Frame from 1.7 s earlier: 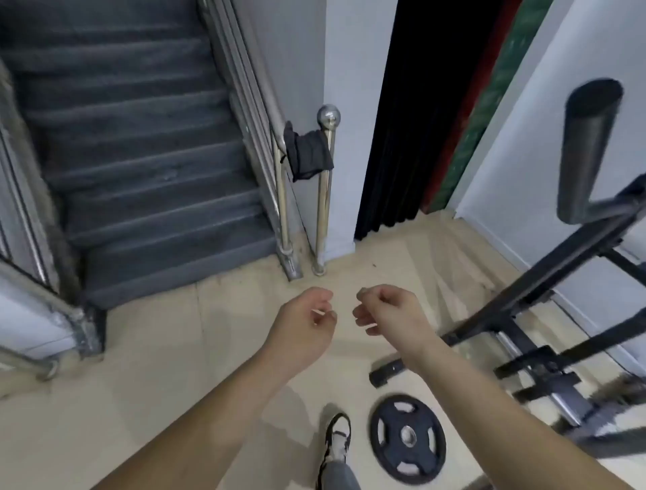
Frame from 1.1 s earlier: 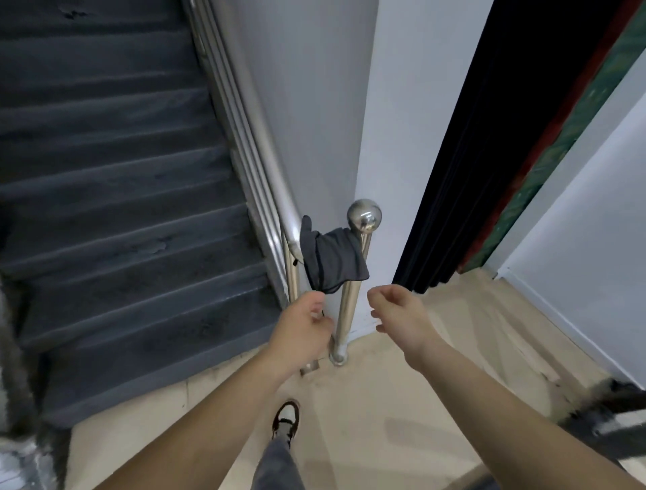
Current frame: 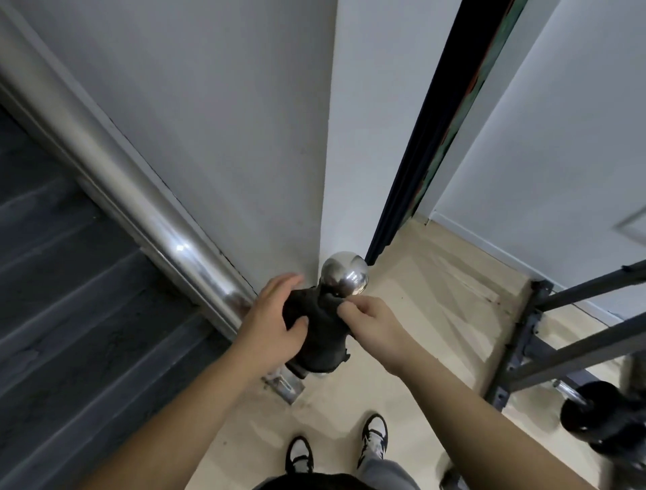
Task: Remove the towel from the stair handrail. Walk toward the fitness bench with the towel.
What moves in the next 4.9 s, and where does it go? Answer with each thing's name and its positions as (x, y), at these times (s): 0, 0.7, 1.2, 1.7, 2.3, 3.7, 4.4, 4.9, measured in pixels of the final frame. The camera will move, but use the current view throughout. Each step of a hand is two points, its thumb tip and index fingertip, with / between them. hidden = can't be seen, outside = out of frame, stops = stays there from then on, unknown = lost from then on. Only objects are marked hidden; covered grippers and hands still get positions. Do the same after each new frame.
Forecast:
dark gray towel with lime-green patches: (319, 330) outside hidden hidden hidden hidden outside outside
left hand: (303, 316)/(304, 276) outside unknown
right hand: (340, 309)/(355, 325) outside unknown

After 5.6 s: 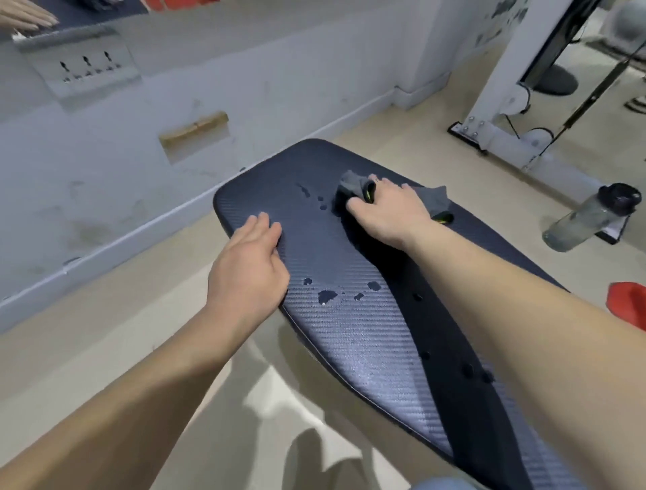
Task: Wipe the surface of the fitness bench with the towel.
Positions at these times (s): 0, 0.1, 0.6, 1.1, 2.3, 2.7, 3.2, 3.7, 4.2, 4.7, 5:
dark gray towel with lime-green patches: (392, 196) (393, 210) (374, 242) (334, 170) (328, 218) (364, 278) (414, 269) (406, 302) (394, 336) (435, 356) (453, 337)
left hand: (267, 249)/(275, 222) (265, 261)/(275, 240) (275, 274)/(279, 243) (255, 268)/(265, 251) (229, 276)/(247, 249) (264, 308)/(276, 276) (315, 310)/(334, 304) (311, 308)/(327, 309) (304, 322)/(317, 335) (389, 412)/(434, 332) (420, 377)/(458, 323)
right hand: (353, 200)/(370, 184) (346, 221)/(359, 199) (352, 276)/(351, 235) (299, 190)/(313, 171) (303, 247)/(308, 211) (360, 311)/(347, 268) (410, 301)/(394, 261) (400, 339)/(381, 293) (384, 381)/(357, 332) (418, 417)/(389, 361) (594, 357)/(573, 340)

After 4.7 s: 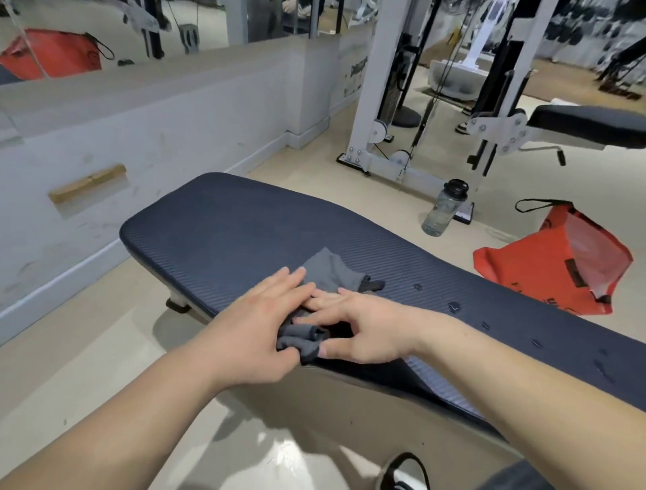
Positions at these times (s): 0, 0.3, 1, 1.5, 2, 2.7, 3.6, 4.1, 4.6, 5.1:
dark gray towel with lime-green patches: (321, 298) (335, 285) (361, 294) (388, 304) (416, 266) (442, 328) (439, 325) (435, 291) (460, 285) (579, 361)
left hand: (294, 345)/(317, 281) (317, 320)/(338, 276) (376, 332)/(372, 285) (389, 339)/(392, 293) (416, 289)/(419, 257) (441, 371)/(444, 323) (434, 350)/(445, 311) (437, 327)/(436, 287) (482, 315)/(472, 282) (585, 400)/(593, 365)
right hand: (319, 346)/(292, 315) (419, 272)/(411, 268) (459, 275)/(441, 275) (476, 281)/(462, 282) (493, 270)/(483, 289) (474, 280)/(466, 288) (502, 297)/(496, 285) (576, 360)/(562, 346) (592, 341)/(572, 334) outside/(620, 338)

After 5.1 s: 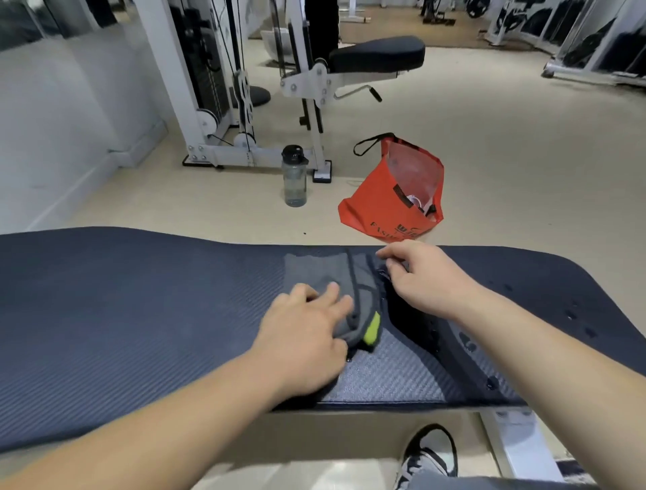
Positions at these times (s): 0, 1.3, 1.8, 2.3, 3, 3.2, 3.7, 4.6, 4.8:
dark gray towel with lime-green patches: (333, 296) (360, 279) (392, 331) (332, 296) (374, 308) (438, 289) (480, 331) (599, 318) (559, 287)
left hand: (339, 333)/(351, 293) (389, 302)/(373, 272) (389, 368)/(399, 322) (336, 329)/(341, 290) (299, 310)/(319, 299) (311, 313)/(328, 306) (374, 324)/(389, 314) (440, 306)/(452, 293) (413, 302)/(426, 289)
right hand: (392, 260)/(378, 254) (441, 262)/(421, 254) (449, 268)/(432, 262) (414, 288)/(397, 278) (363, 354)/(352, 307) (403, 312)/(425, 290) (428, 355)/(447, 329) (568, 295)/(596, 299) (497, 267)/(520, 266)

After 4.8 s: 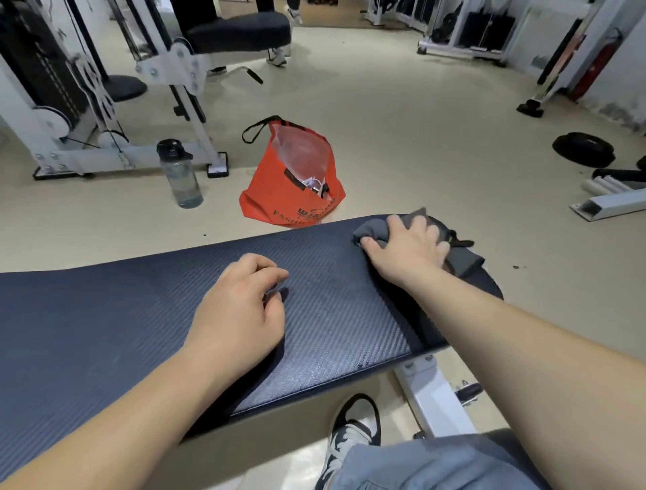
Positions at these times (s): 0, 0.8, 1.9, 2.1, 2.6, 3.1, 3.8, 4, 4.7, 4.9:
dark gray towel with lime-green patches: (417, 245) (378, 323) (435, 255) (404, 223) (127, 248) (241, 226) outside outside outside outside
left hand: (274, 293)/(288, 275) (269, 307)/(284, 291) (265, 287)/(280, 274) (199, 288)/(214, 276) (57, 304)/(80, 286) (35, 311)/(59, 296) outside outside outside outside
right hand: (363, 237)/(387, 232) (313, 332)/(341, 305) (412, 229)/(442, 235) (373, 210)/(400, 213) (93, 247)/(131, 251) (219, 224)/(250, 227) outside outside outside outside

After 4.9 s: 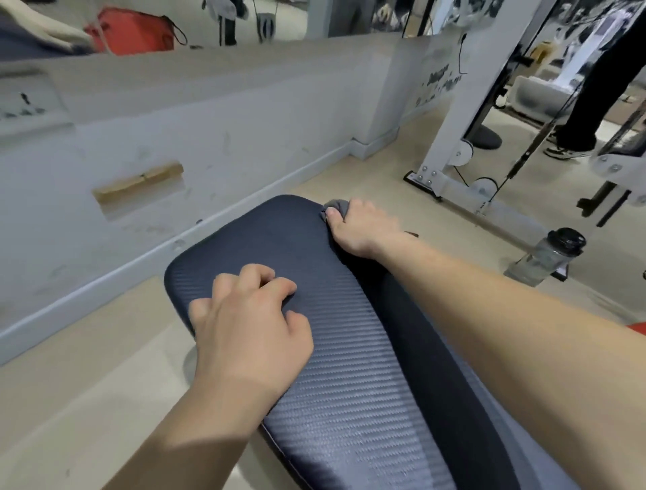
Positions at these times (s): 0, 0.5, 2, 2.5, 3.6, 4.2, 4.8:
dark gray towel with lime-green patches: (342, 213) (235, 223) outside outside hidden hidden hidden
left hand: (290, 304)/(294, 284) (162, 281)/(163, 252) outside outside unknown
right hand: (328, 206)/(347, 214) (165, 243)/(192, 245) outside outside unknown

